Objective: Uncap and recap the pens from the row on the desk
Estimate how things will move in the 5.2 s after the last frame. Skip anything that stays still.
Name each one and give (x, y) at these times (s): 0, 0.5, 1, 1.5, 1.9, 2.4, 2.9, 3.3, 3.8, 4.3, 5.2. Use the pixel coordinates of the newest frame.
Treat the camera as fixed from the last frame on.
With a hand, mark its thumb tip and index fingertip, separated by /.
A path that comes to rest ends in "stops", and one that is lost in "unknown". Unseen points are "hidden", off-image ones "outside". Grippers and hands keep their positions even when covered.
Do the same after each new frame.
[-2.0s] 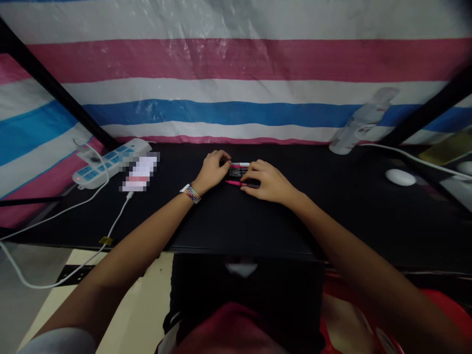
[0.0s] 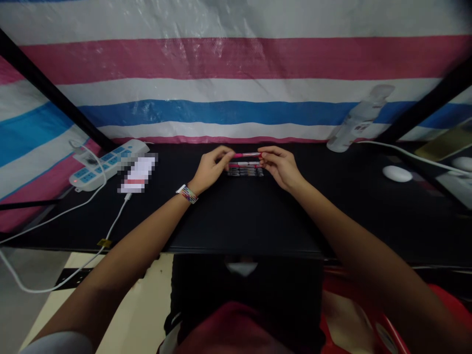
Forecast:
pink capped pen: (246, 155) (245, 157) (251, 150) (254, 149) (254, 149) (254, 149) (249, 150) (244, 155) stops
pink pen cap: (235, 155) (234, 158) (228, 150) (225, 147) (226, 146) (228, 147) (232, 149) (233, 155) stops
left hand: (234, 152)/(233, 159) (232, 150)/(229, 164) (226, 151)/(226, 148) (223, 149)/(221, 145) (223, 146)/(220, 144) (222, 148)/(222, 144) (227, 149)/(225, 148) (230, 147)/(224, 165) (234, 153)/(231, 157) (233, 154)/(231, 144) (231, 150)/(229, 140)

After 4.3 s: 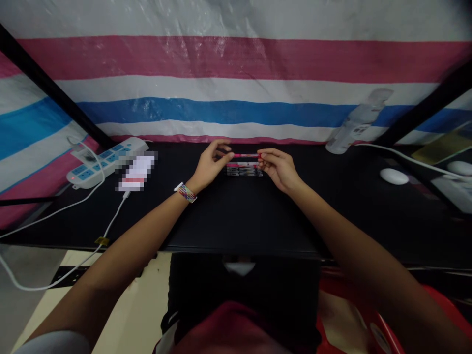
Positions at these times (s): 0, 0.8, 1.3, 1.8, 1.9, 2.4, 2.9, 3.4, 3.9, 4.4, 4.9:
right hand: (258, 154)/(259, 153) (258, 154)/(259, 152) (258, 155)/(259, 152) (262, 157)/(262, 154) (262, 157)/(262, 153) (269, 149)/(258, 147) (272, 147)/(263, 143) (275, 144)/(265, 144) (273, 147)/(264, 145) (274, 147)/(268, 144) (261, 153)/(261, 150)

